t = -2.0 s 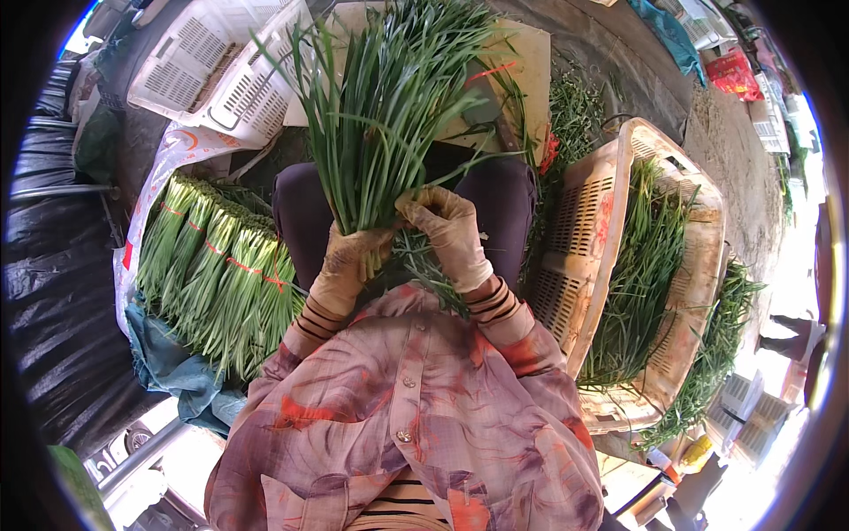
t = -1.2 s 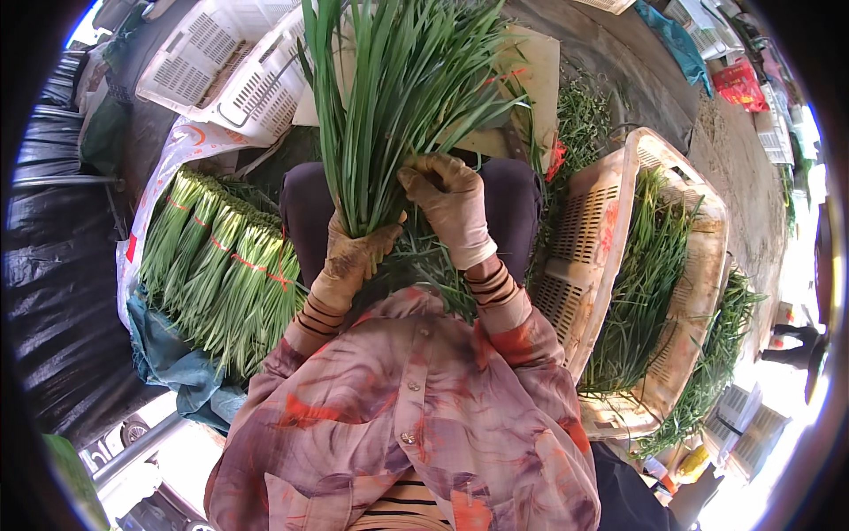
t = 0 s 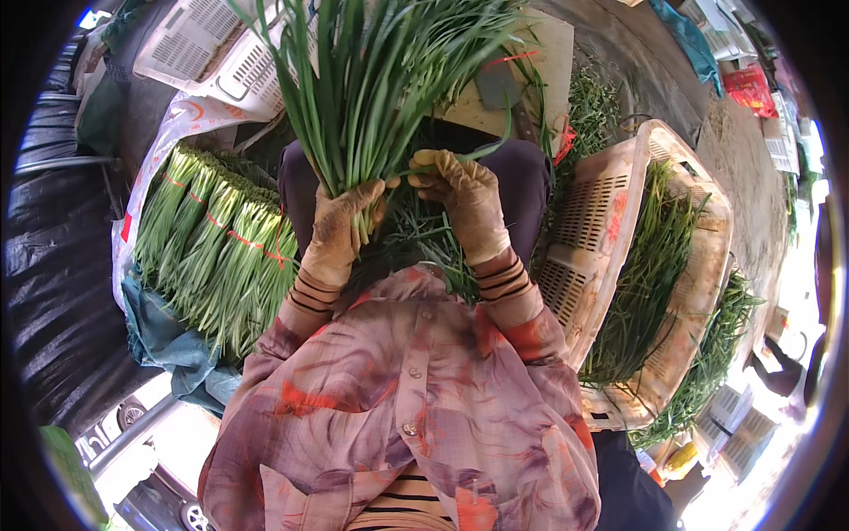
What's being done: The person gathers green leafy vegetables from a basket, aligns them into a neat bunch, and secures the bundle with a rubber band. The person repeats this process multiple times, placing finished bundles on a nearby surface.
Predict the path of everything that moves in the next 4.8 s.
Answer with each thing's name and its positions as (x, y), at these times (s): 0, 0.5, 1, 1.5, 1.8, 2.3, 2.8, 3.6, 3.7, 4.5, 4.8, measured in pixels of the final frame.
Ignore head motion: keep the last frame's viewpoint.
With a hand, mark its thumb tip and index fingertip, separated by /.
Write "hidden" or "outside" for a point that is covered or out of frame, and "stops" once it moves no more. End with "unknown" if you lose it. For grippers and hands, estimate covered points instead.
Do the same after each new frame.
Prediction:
bunch of green garlic chives: (349, 100) (303, 107) (305, 115) (384, 105) (444, 119) (429, 153) (406, 138) (394, 145) (391, 142) (382, 123) (388, 124)
left hand: (377, 180)/(379, 167) (332, 168)/(333, 152) (332, 189)/(332, 170) (399, 214)/(380, 171) (428, 232)/(373, 149) (410, 245)/(419, 238) (417, 238)/(413, 209) (380, 215)/(399, 208) (378, 208)/(396, 202) (398, 226)/(397, 202) (404, 224)/(397, 202)
right hand: (445, 153)/(422, 157) (423, 256)/(432, 231) (459, 213)/(458, 206) (383, 230)/(396, 157) (400, 197)/(400, 173) (418, 229)/(407, 209) (429, 208)/(448, 157) (416, 233)/(418, 219) (415, 235)/(416, 221) (440, 163)/(472, 116) (446, 159)/(453, 143)

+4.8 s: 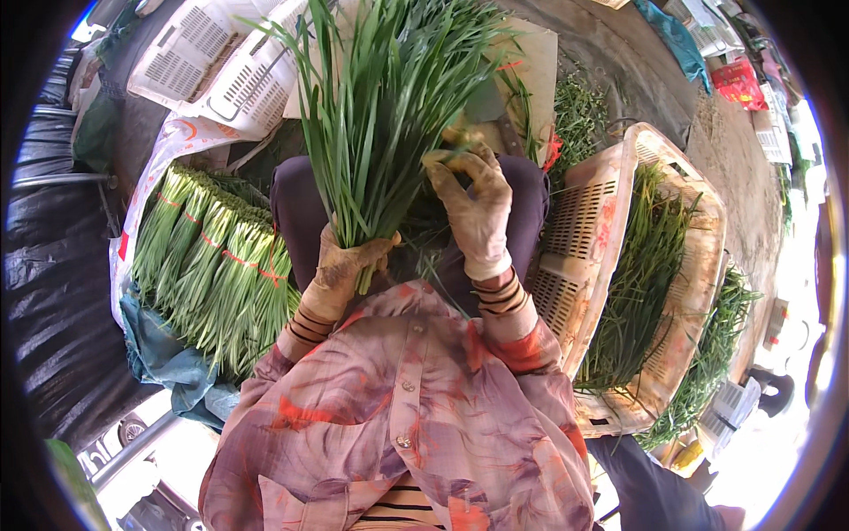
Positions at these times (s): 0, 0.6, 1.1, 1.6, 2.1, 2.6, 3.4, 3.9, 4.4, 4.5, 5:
bunch of green garlic chives: (371, 143) (345, 132) (374, 132) (375, 134) (365, 132) (364, 148) (354, 149) (356, 143) (399, 166) (399, 161) (391, 172)
left hand: (390, 241)/(384, 221) (372, 207)/(369, 192) (397, 218)/(380, 187) (396, 221)/(382, 192) (382, 248)/(379, 219) (383, 263)/(377, 240) (370, 225)/(368, 209) (389, 240)/(383, 214) (373, 239)/(392, 233) (372, 233)/(398, 233) (393, 231)/(402, 214)
right hand: (428, 176)/(436, 160) (455, 271)/(458, 253) (370, 218)/(378, 194) (382, 251)/(402, 239) (403, 220)/(416, 218) (414, 168)/(424, 124) (592, 229)/(589, 224) (460, 260)/(464, 230) (416, 225)/(408, 234) (417, 224)/(409, 233) (438, 213)/(420, 214)

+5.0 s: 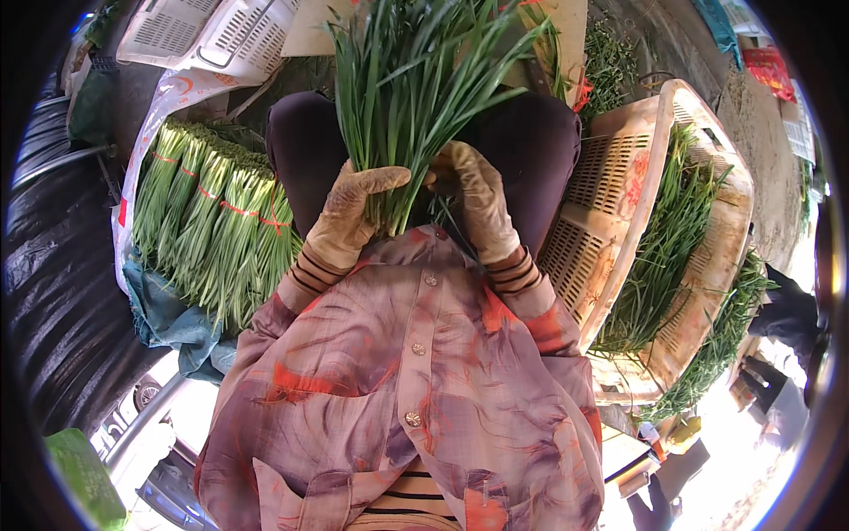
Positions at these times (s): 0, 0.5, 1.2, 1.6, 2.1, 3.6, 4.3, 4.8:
bunch of green garlic chives: (401, 104) (396, 90) (396, 84) (375, 83) (391, 83) (411, 78) (401, 88) (410, 86)
left hand: (403, 170)/(413, 151) (408, 160)/(406, 141) (407, 138)/(402, 126) (394, 123)/(401, 124) (417, 134)/(402, 119) (408, 142)/(420, 142) (409, 153)/(412, 142) (427, 196)/(415, 156)
right hand: (455, 151)/(434, 152) (415, 182)/(427, 169) (422, 158)/(426, 159) (454, 261)/(448, 245) (433, 163)/(434, 158) (430, 162)/(431, 157) (595, 255)/(594, 249) (436, 190)/(447, 189)

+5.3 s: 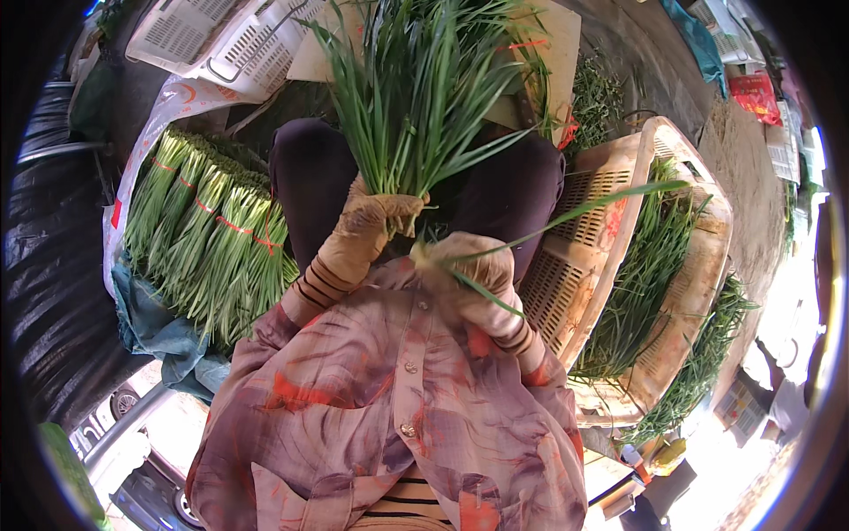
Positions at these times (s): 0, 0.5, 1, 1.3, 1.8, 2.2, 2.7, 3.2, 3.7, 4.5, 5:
bunch of green garlic chives: (405, 117) (412, 104) (394, 104) (389, 109) (393, 106) (404, 88) (399, 69) (416, 73) (448, 96) (460, 79) (475, 98)
left hand: (418, 203)/(409, 173) (423, 217)/(399, 157) (407, 192)/(391, 154) (409, 198)/(399, 173) (410, 203)/(393, 162) (392, 208)/(378, 160) (389, 179)/(380, 145) (397, 179)/(398, 155) (423, 210)/(415, 164) (414, 196)/(391, 139) (409, 208)/(418, 152)
right hand: (431, 277)/(438, 271) (419, 174)/(439, 124) (464, 231)/(467, 223) (519, 274)/(529, 258) (431, 283)/(425, 272) (420, 224)/(417, 206) (415, 293)/(407, 287) (402, 204)/(401, 184) (415, 234)/(416, 224) (396, 193)/(409, 137) (456, 163)/(434, 147)

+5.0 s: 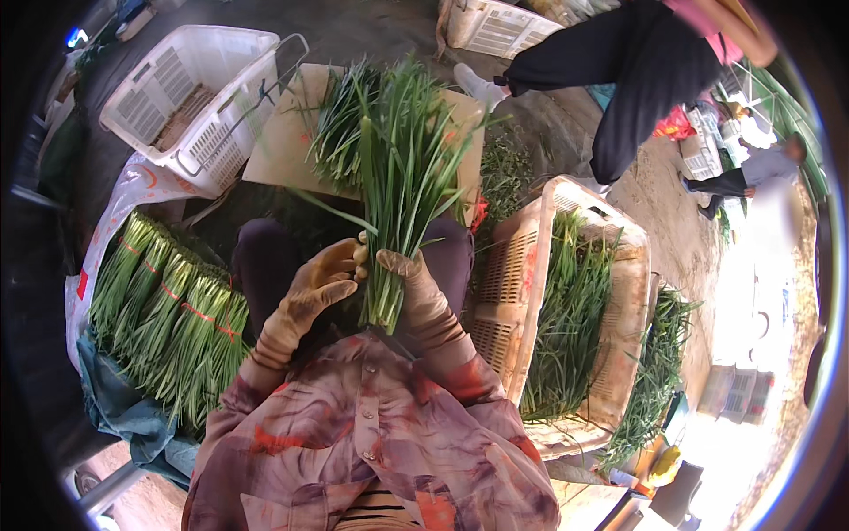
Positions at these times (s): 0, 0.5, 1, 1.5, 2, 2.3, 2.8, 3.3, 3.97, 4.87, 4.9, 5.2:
bunch of green garlic chives: (395, 199) (297, 204) (297, 209) (315, 206) (305, 222) (269, 224) (272, 228) (247, 215) (260, 235) (272, 204) (268, 203) (261, 205)
left hand: (352, 289)/(356, 246) (317, 233)/(328, 189) (315, 275)/(330, 220) (343, 271)/(343, 255) (328, 249)/(333, 218) (288, 246)/(302, 202) (271, 215)/(302, 170) (242, 192)/(264, 149) (250, 228)/(274, 163) (260, 171)/(267, 170) (256, 173)/(263, 171) (242, 173)/(247, 171)
right hand: (385, 251)/(367, 240) (354, 346)/(343, 342) (384, 227)/(382, 198) (331, 214)/(337, 181) (355, 218)/(358, 207) (465, 245)/(456, 227) (371, 278)/(329, 237) (403, 339)/(390, 338) (348, 292)/(339, 282) (379, 286)/(366, 284) (386, 294)/(376, 292) (381, 291)/(381, 264)

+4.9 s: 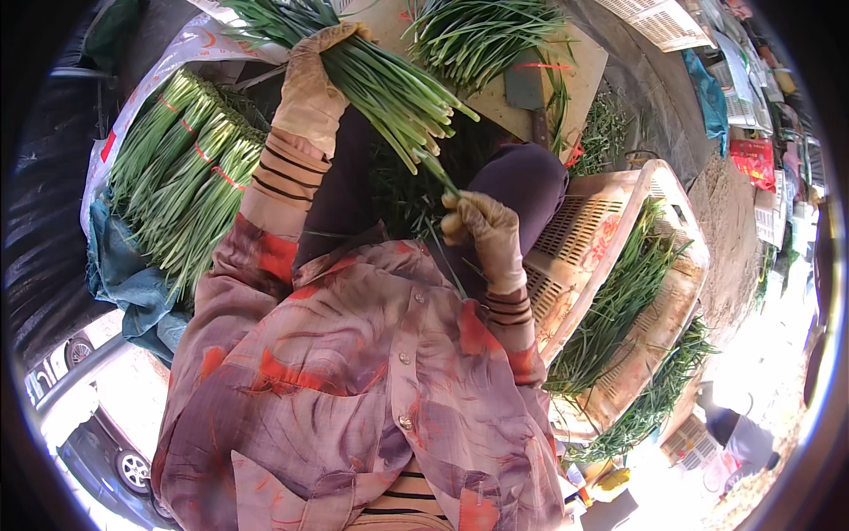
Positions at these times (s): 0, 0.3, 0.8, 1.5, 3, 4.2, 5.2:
bunch of green garlic chives: (349, 64) (339, 64) (341, 73) (362, 62) (390, 47) (436, 48) (459, 100)
left hand: (344, 26)/(353, 27) (325, 23)/(332, 23) (328, 32)/(342, 29) (386, 110)/(416, 58) (369, 150)/(418, 94) (451, 124)/(447, 114) (428, 205)/(441, 190)
right hand: (460, 207)/(446, 201) (458, 202)/(468, 172) (500, 194)/(499, 183) (396, 227)/(371, 221) (476, 161)/(469, 103) (437, 206)/(454, 144) (422, 182)/(426, 152)

